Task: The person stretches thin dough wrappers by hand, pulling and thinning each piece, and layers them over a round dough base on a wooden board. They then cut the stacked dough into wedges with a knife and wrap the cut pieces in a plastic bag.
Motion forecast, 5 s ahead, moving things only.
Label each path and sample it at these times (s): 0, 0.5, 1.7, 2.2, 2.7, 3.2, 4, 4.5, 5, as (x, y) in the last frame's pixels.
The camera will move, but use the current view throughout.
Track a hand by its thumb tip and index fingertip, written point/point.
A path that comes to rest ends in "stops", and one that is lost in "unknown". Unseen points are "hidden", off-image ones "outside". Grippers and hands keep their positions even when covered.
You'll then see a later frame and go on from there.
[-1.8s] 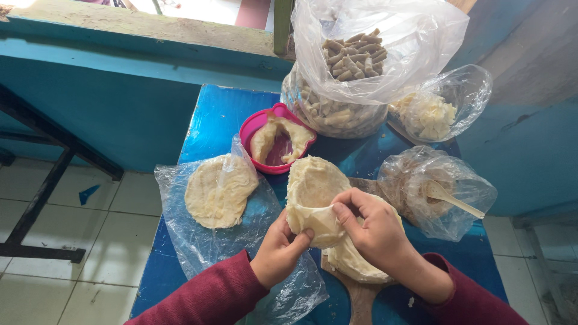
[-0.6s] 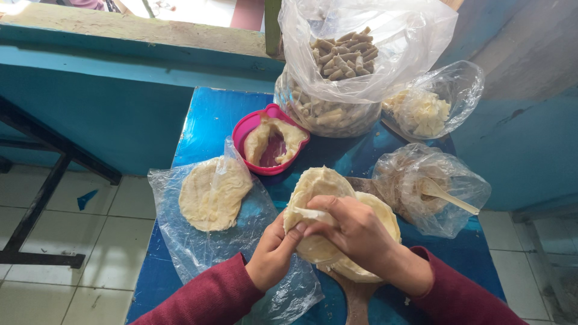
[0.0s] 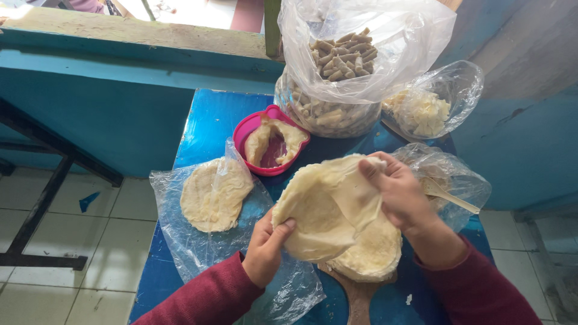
stack of round dough wrappers: (314, 213) (300, 210) (288, 193) (303, 195) (310, 219) (305, 228) (282, 207) (283, 204) (281, 202)
thin round dough wrapper: (352, 194) (437, 180) (363, 230) (355, 247) (355, 247) (355, 247) (355, 247) hidden hidden
thin round dough wrapper: hidden (300, 208) (290, 188) (300, 193) (303, 216) (306, 223) (419, 202) (365, 236) (362, 236)
left hand: (291, 223)/(301, 201) (267, 214)/(278, 194) (261, 204)/(269, 186) (276, 221)/(286, 190) (307, 245)/(309, 210) (310, 248)/(311, 214) (261, 208)/(274, 195) (262, 205)/(269, 188) (262, 205)/(266, 185)
right hand: (365, 160)/(360, 164) (436, 144)/(424, 148) (376, 238)/(374, 186) (353, 239)/(354, 209) (324, 221)/(322, 209) (318, 221)/(321, 208) (423, 165)/(407, 171) (373, 197)/(363, 197) (345, 247)/(343, 238)

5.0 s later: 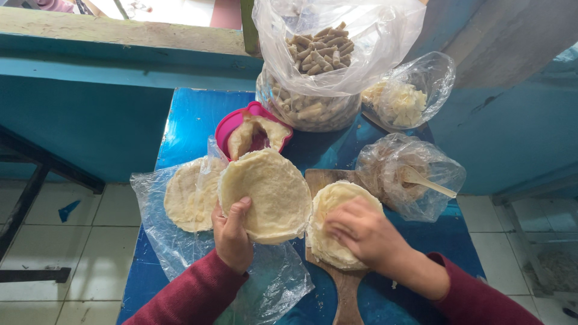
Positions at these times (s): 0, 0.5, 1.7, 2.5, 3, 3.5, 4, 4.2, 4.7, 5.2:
stack of round dough wrappers: (265, 196) (274, 191) (298, 197) (295, 199) (297, 206) (265, 264) (225, 281) (245, 274) (295, 254) (310, 256)
thin round dough wrapper: (265, 196) (274, 192) (300, 197) (300, 197) (327, 191) (414, 188) (352, 239) (351, 236) (366, 237) (366, 237)
thin round dough wrapper: hidden hidden hidden hidden hidden (265, 264) (225, 281) (245, 274) (295, 254) (310, 256)
left hand: (246, 201)/(249, 180) (254, 198)/(260, 179) (277, 225)/(291, 198) (292, 234)/(298, 207) (285, 224)/(295, 206) (223, 274)/(247, 240) outside/(198, 267) (199, 315)/(221, 262) (262, 289)/(284, 245) (310, 305)/(324, 259)
right hand: (329, 236)/(327, 227) (326, 261)/(329, 231) (298, 239)/(298, 227) (305, 214)/(302, 200) (355, 169)/(347, 172) (433, 146)/(420, 150) (349, 206)/(347, 205) (358, 211)/(353, 201) (366, 226)/(370, 201) (335, 312)/(330, 287)

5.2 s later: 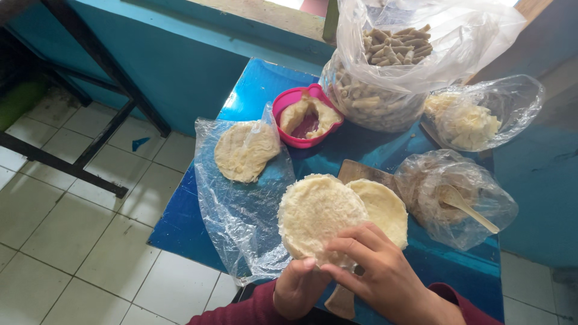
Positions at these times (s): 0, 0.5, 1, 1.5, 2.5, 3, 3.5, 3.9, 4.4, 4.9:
stack of round dough wrappers: (322, 219) (329, 224) (336, 230) (335, 232) (313, 228) (322, 237) (328, 237) (318, 238) (322, 214) (283, 199)
thin round dough wrapper: (322, 219) (332, 224) (346, 227) (357, 228) (343, 223) (340, 229) (343, 231) (334, 232) (357, 214) (423, 207)
left hand: (308, 261)/(333, 230) (329, 279)/(338, 252) (340, 284)/(353, 252) (330, 280)/(347, 242) (302, 245)/(322, 213) (327, 256)/(331, 229) (325, 255)/(334, 231) (309, 248)/(326, 228) (281, 220)/(307, 203) (238, 214)/(259, 189)
right hand: (328, 271)/(330, 248) (329, 274)/(330, 259) (340, 273)/(347, 259) (348, 267)/(348, 258) (345, 238)/(333, 231) (348, 246)/(337, 240) (339, 258)/(337, 244) (342, 253)/(338, 232) (396, 216)/(370, 206) (471, 194)/(455, 189)

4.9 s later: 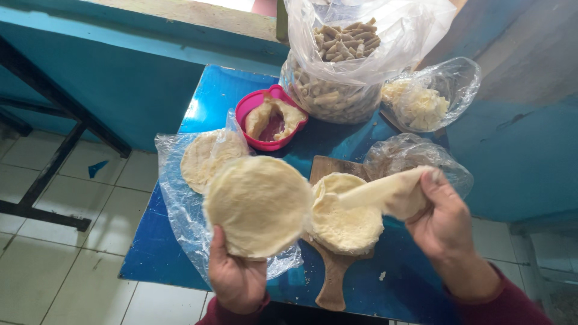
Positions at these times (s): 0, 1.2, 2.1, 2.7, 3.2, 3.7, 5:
stack of round dough wrappers: (258, 207) (261, 203) (292, 208) (297, 231) (310, 232) (264, 227) (299, 217)
thin round dough wrapper: (393, 192) (347, 208) (345, 205) (345, 205) hidden hidden hidden
thin round dough wrapper: (258, 207) (260, 203) (296, 206) (307, 212) (365, 200) (345, 206) (347, 205)
thin round dough wrapper: hidden hidden hidden hidden (310, 232) (264, 227) (302, 217)
left hand: (215, 229)/(232, 200) (221, 223)/(237, 197) (290, 249)/(283, 210) (297, 263)/(290, 222) (277, 262)/(279, 220) (241, 264)/(230, 223) (298, 280)/(287, 223)
right hand: (433, 173)/(418, 170) (347, 188)/(341, 178) (303, 251)/(303, 236) (310, 231)/(318, 204) (388, 171)/(380, 176) (366, 191)/(352, 175) (308, 264)/(307, 248)

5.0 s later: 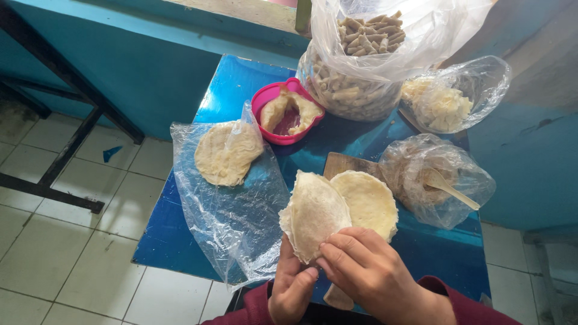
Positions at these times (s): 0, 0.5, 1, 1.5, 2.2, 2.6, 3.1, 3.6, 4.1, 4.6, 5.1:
stack of round dough wrappers: (314, 215) (309, 222) (315, 224) (314, 226) (315, 236) (309, 238) (307, 243) (315, 241) (294, 239) (258, 227) (263, 222)
thin round dough wrapper: (318, 215) (309, 221) (315, 224) (318, 221) (320, 222) (317, 223) (322, 230) (329, 234) (351, 230) (403, 209) (354, 211)
thin round dough wrapper: hidden hidden hidden hidden hidden hidden hidden hidden (294, 239) (258, 227) (263, 222)
left hand: (310, 278)/(301, 220) (305, 265)/(292, 216) (329, 271)/(303, 214) (312, 266)/(304, 218) (314, 256)/(302, 213) (296, 245)/(298, 216) (295, 251)/(294, 216) (303, 258)/(303, 226) (269, 248)/(273, 221) (232, 240)/(232, 210) (238, 232)/(237, 204)
right hand: (323, 264)/(323, 247) (339, 268)/(338, 253) (342, 259)/(343, 255) (337, 252)/(325, 250) (332, 241)/(329, 237) (327, 229)/(322, 227) (335, 224)/(328, 222) (350, 213)/(326, 211) (378, 204)/(358, 206) (406, 186)/(393, 178) (364, 183)/(357, 177)

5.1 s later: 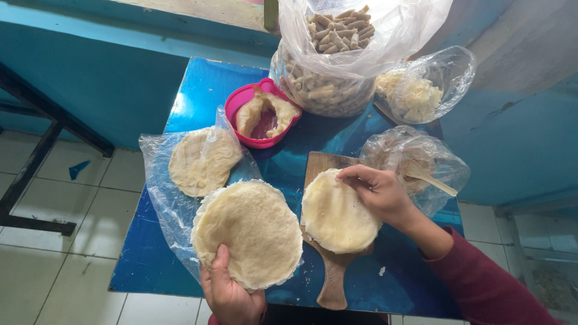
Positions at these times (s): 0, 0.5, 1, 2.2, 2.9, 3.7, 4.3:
stack of round dough wrappers: (247, 235) (275, 227) (283, 223) (304, 242) (311, 258) (244, 239) (266, 233)
thin round dough wrapper: (247, 235) (275, 227) (286, 223) (306, 229) (325, 237) (371, 214) (346, 209)
left hand: (222, 249)/(218, 219) (252, 242)/(252, 212) (268, 262)/(280, 218) (304, 271)/(297, 225) (297, 253)/(306, 233) (211, 249)/(214, 222) (236, 239)/(243, 213)
right hand: (347, 182)/(340, 177) (348, 184)/(347, 165) (300, 278)/(299, 265) (309, 253)/(314, 232) (325, 240)/(325, 231) (384, 190)/(370, 193) (348, 190)/(356, 171)

